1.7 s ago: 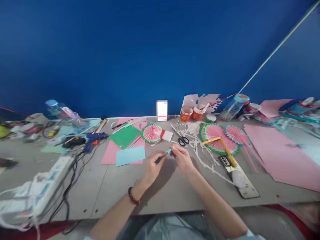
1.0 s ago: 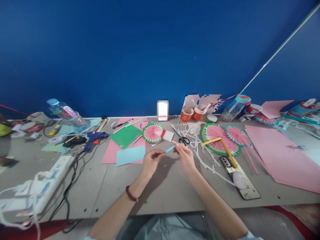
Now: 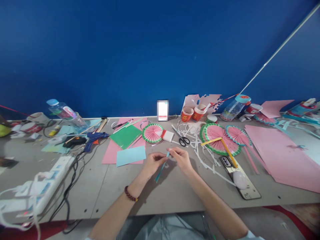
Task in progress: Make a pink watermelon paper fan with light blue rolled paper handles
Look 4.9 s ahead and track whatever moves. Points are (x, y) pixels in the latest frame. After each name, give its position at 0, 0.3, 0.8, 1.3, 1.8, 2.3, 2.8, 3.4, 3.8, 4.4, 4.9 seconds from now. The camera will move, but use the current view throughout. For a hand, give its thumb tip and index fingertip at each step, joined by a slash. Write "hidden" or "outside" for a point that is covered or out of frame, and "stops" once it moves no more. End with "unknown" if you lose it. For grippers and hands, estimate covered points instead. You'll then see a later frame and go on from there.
light blue rolled paper handle: (162, 167) (161, 167) (161, 168) (163, 167) (170, 151) stops
left hand: (169, 158)/(167, 158) (169, 157)/(167, 158) (168, 156)/(166, 157) (170, 158)/(168, 157) (166, 157)/(166, 156) (166, 157)/(166, 155) (164, 155)/(164, 155) (164, 153)/(162, 152) (164, 153)/(161, 153) (163, 153)/(160, 153) (164, 152)/(164, 153)
right hand: (169, 150)/(167, 151) (169, 150)/(167, 152) (166, 153)/(168, 156) (170, 149)/(169, 151) (179, 144)/(176, 143) (172, 147)/(170, 148) (172, 148)/(172, 150) (172, 147)/(172, 151) (172, 147)/(172, 152) (166, 151)/(165, 153) (168, 150)/(168, 154)

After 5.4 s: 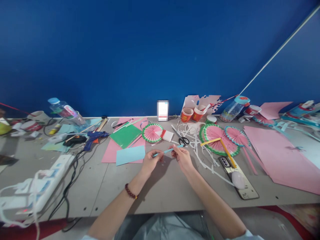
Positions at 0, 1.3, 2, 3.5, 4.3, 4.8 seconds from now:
light blue rolled paper handle: (168, 151) (168, 149) (171, 148) (171, 154) (169, 160) (168, 164)
left hand: (165, 153)/(163, 155) (164, 152)/(163, 151) (163, 151)/(163, 153) (170, 157)/(169, 163) (172, 160)/(172, 165) (173, 160)/(173, 165)

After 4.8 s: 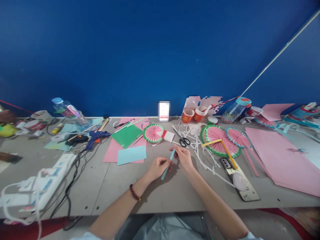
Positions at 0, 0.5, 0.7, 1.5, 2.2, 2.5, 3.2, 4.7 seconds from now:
light blue rolled paper handle: (169, 164) (178, 155) (178, 155) (163, 168) (173, 153) (174, 153) (180, 164) (180, 160)
thin white tape roll: (146, 125) (146, 125) (146, 125) (146, 125) (146, 125) (146, 125) (145, 125) (169, 151)
left hand: (174, 161)/(174, 165) (175, 165)/(174, 169) (176, 165)/(174, 169) (170, 156)/(172, 162) (172, 158)/(174, 165) (172, 159)/(177, 156) (143, 131)/(146, 128) (166, 155)/(169, 152)
right hand: (174, 145)/(170, 150) (186, 140)/(181, 144) (187, 140)/(182, 143) (170, 149)/(164, 155) (179, 143)/(177, 146) (181, 142)/(178, 144) (173, 145)/(171, 146) (172, 151)/(173, 145)

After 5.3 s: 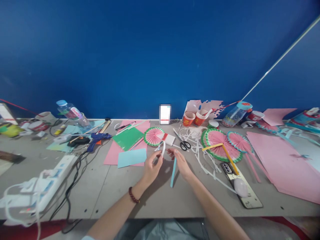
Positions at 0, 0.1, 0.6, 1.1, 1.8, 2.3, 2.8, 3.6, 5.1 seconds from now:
light blue rolled paper handle: (174, 171) (172, 174) (168, 175) stops
thin white tape roll: (162, 149) (162, 149) (165, 152) (165, 152) (164, 156) (163, 156) (161, 156) (159, 156) (129, 151)
left hand: (161, 156)/(163, 152) (161, 156)/(162, 152) (165, 160)/(167, 156) (165, 158)/(166, 156) (165, 157)/(167, 156) (163, 156)/(165, 156) (164, 155)/(165, 156) (164, 158)/(166, 158) (134, 155)/(135, 157)
right hand: (175, 150)/(168, 152) (173, 153)/(167, 151) (170, 156)/(168, 149) (170, 156)/(171, 156) (173, 154)/(176, 146) (170, 156)/(169, 155) (170, 156)/(168, 156) (168, 159)/(164, 156) (175, 151)/(173, 148)

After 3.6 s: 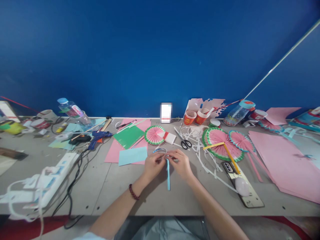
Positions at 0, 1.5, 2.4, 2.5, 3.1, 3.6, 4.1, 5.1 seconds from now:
light blue rolled paper handle: (169, 173) (169, 173) (169, 173) (168, 172) (174, 161) (172, 155) stops
thin white tape roll: (160, 154) (129, 149) (129, 141) stops
small piece of white tape: hidden (174, 147) (174, 155) (173, 155) (170, 154) stops
left hand: (164, 157)/(167, 156) (135, 153)/(136, 155) (169, 160)/(167, 157) (168, 160)/(168, 157) (166, 152)/(165, 152) (168, 153)/(167, 153) stops
right hand: (168, 157)/(165, 155) (175, 149)/(174, 147) (175, 150)/(175, 151) (175, 150)/(175, 151) (170, 153)/(171, 154) stops

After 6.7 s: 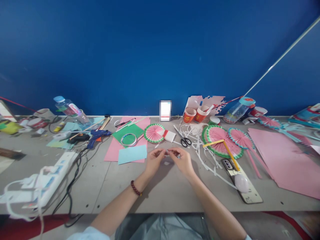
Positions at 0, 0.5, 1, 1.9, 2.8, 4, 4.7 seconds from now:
left hand: (166, 150)/(167, 152) (166, 150)/(167, 152) (164, 148)/(164, 150) (164, 149)/(160, 144) (165, 148)/(165, 152) (166, 150)/(166, 149) (167, 151)/(167, 152)

